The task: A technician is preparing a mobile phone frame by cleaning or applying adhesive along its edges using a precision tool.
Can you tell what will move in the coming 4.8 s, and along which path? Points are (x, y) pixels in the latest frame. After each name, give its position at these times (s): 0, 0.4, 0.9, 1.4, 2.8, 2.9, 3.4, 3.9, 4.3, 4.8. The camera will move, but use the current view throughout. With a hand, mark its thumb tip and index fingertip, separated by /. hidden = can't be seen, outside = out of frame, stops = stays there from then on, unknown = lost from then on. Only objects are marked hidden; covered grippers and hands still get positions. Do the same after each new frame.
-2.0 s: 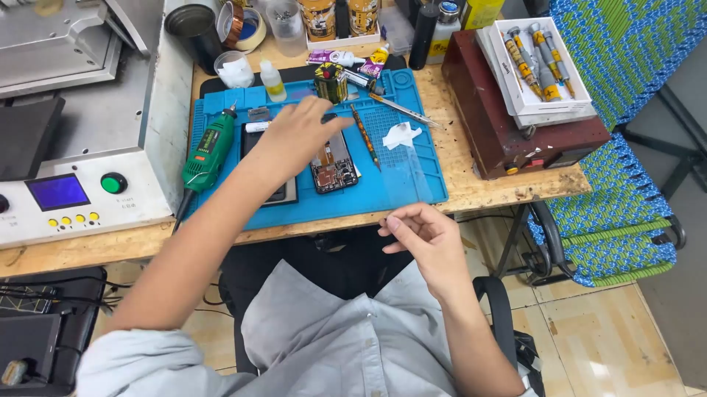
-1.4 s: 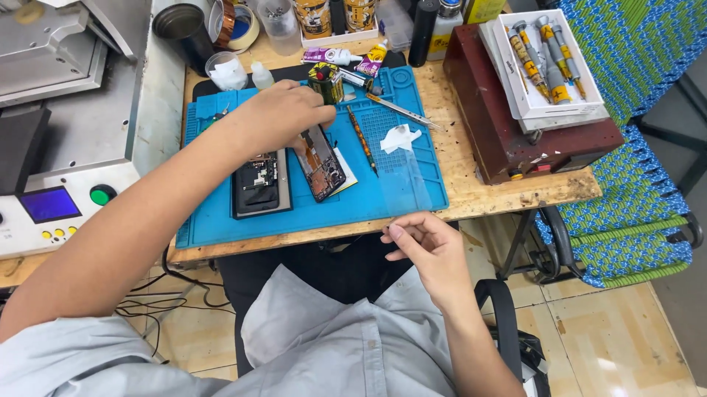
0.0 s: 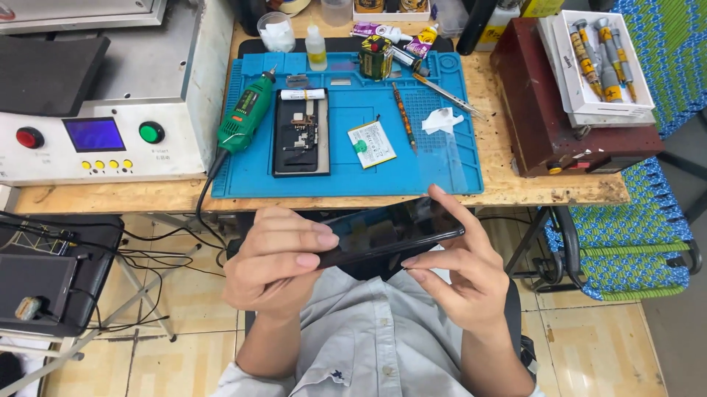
opened red-edged phone frame: (381, 232) (385, 240) (305, 231) (316, 240) (317, 242) (316, 242) (317, 240) (317, 237) (315, 236) (311, 237)
left hand: (324, 248)/(311, 261) (306, 275)/(318, 278) (307, 223)/(252, 202) (327, 236)/(271, 221) (336, 242)/(284, 222) (336, 240)/(283, 223) (336, 234)/(284, 217) (334, 229)/(280, 213) stops
right hand: (411, 265)/(410, 259) (410, 268)/(411, 261) (373, 296)/(371, 295) (388, 242)/(388, 242) (372, 247)/(373, 244) (372, 247)/(373, 244) (372, 247)/(371, 240) (372, 250)/(369, 239) (369, 252)/(367, 239) (366, 252)/(363, 238)

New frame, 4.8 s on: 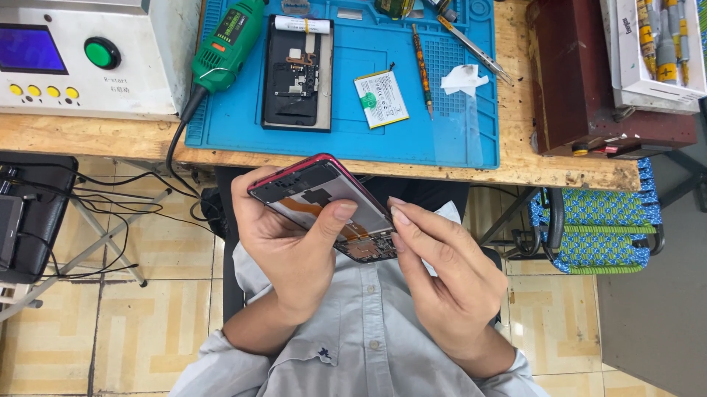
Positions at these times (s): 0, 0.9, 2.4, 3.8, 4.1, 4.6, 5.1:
opened red-edged phone frame: (326, 208) (329, 209) (330, 211) (340, 235) (348, 212) (331, 241) (321, 271)
metal tweezers with amber-taped end: (474, 47) (474, 47) (474, 47) (474, 47) (474, 47) (467, 38) (528, 28)
left hand: (349, 202)/(282, 178) (345, 204)/(279, 178) (343, 199)/(283, 178) (340, 211)/(299, 201) (356, 198)/(357, 174) (321, 221)/(316, 188) (313, 252)/(307, 228)
right hand: (395, 233)/(396, 218) (403, 236)/(407, 219) (396, 241)/(399, 230) (413, 278)/(415, 254) (403, 220)/(400, 206) (483, 61)/(484, 41) (527, 34)/(534, 52)

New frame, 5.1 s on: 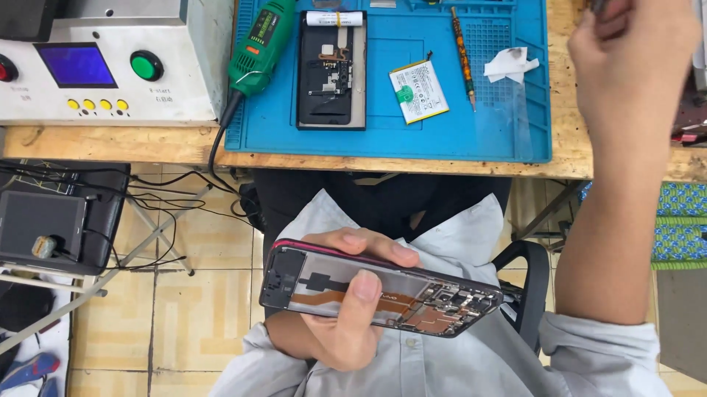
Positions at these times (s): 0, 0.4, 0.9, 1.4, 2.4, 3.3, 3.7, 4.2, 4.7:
opened red-edged phone frame: (376, 291) (390, 282) (383, 297) (385, 297) (380, 289) (381, 291) (380, 290) (379, 290) (375, 295)
metal tweezers with amber-taped end: (598, 6) (606, 314) (544, 343) (533, 346) (514, 339) (522, 341) stops
left hand: (367, 273)/(358, 245) (383, 268)/(380, 242) (382, 288)/(373, 260) (385, 289)/(373, 262) (380, 278)/(369, 252) (381, 282)/(380, 252) (384, 279)/(373, 253) (385, 279)/(375, 252) (387, 285)/(373, 257)
right hand: (594, 11)/(604, 33) (610, 323)/(552, 301) (532, 358)/(520, 323) (514, 358)/(513, 328) (495, 355)/(487, 321) (505, 351)/(498, 312) (506, 351)/(495, 314) (498, 363)/(494, 314) (498, 354)/(493, 312)

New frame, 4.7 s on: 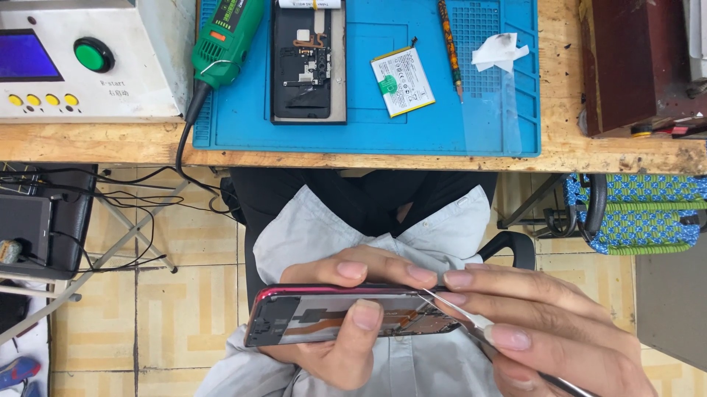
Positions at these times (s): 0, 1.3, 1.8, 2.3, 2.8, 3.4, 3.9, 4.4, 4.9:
opened red-edged phone frame: (356, 314) (355, 311) (355, 307) (377, 298) (381, 283) (379, 279) (375, 278) (372, 270) (376, 201)
metal tweezers with amber-taped end: (519, 357) (528, 354) (546, 350) (649, 316) (548, 303) (541, 322) (541, 322) (531, 313) (669, 160)
left hand: (369, 302)/(353, 270) (371, 299)/(363, 262) (367, 297)/(358, 258) (368, 286)/(366, 252) (391, 267)/(394, 239) (392, 264)/(391, 232) (390, 263)/(386, 231) (389, 253)/(384, 225) (374, 179)/(374, 152)
right hand: (492, 368)/(487, 325) (505, 355)/(486, 320) (509, 346)/(488, 313) (670, 332)/(603, 284) (477, 279)/(462, 264) (465, 285)/(457, 272) (462, 281)/(455, 268) (453, 274)/(445, 262) (666, 150)/(579, 125)

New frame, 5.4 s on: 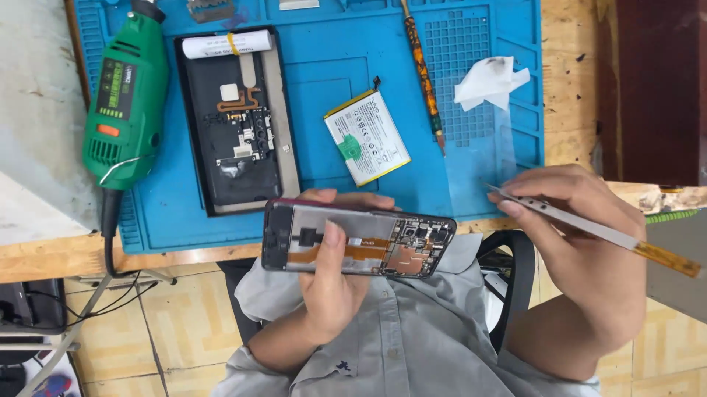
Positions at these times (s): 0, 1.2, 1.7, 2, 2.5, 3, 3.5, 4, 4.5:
opened red-edged phone frame: (357, 239) (351, 197) (362, 209) (363, 209) (365, 211) (368, 237) (385, 382) outside outside
metal tweezers with amber-taped end: (594, 229) (484, 220) (489, 210) (524, 211) (523, 201) (506, 233) (559, 391) outside outside
left hand: (332, 226)/(333, 199) (335, 186)/(335, 177) (348, 199)/(352, 186) (350, 197)/(356, 186) (351, 200)/(358, 190) (350, 219)/(361, 201) (365, 362)/(384, 330) outside outside
right hand: (501, 202)/(509, 192) (438, 222)/(429, 192) (429, 191)/(428, 172) (456, 201)/(456, 182) (457, 185)/(448, 169) (440, 212)/(421, 191) (473, 338)/(451, 295) outside outside

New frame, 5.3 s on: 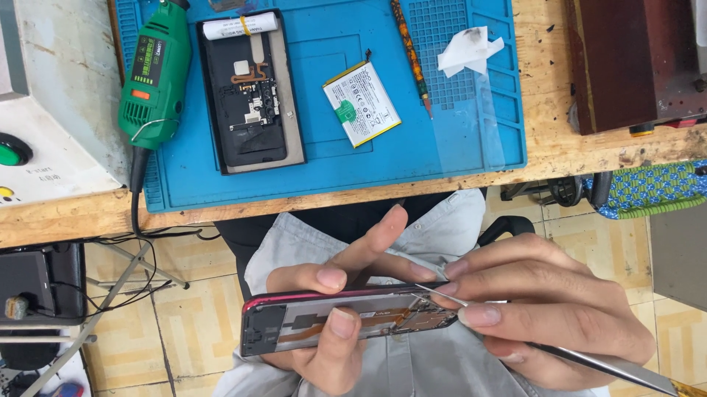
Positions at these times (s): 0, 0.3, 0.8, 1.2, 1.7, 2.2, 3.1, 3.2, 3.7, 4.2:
opened red-edged phone frame: (351, 316) (351, 316) (350, 309) (348, 306) (339, 303) (340, 286) (344, 257) stops
metal tweezers with amber-taped end: (558, 352) (553, 352) (521, 355) (522, 350) (509, 345) (498, 327) (480, 301) (482, 302) (500, 303) (494, 302)
left hand: (344, 306)/(337, 288) (344, 305)/(333, 285) (345, 296)/(334, 270) (343, 293)/(333, 264) (334, 292)/(324, 263) (334, 277)/(325, 248) (337, 246)/(328, 221) (337, 245)/(332, 218) (337, 251)/(332, 224) (336, 253)/(332, 224)
right hand: (496, 344)/(469, 307) (487, 343)/(464, 311) (454, 338)/(446, 307) (479, 345)/(453, 309) (457, 343)/(439, 297) (447, 319)/(428, 280) (436, 293)/(424, 264) (433, 295)/(422, 264) (457, 295)/(440, 270) (441, 296)/(428, 263)

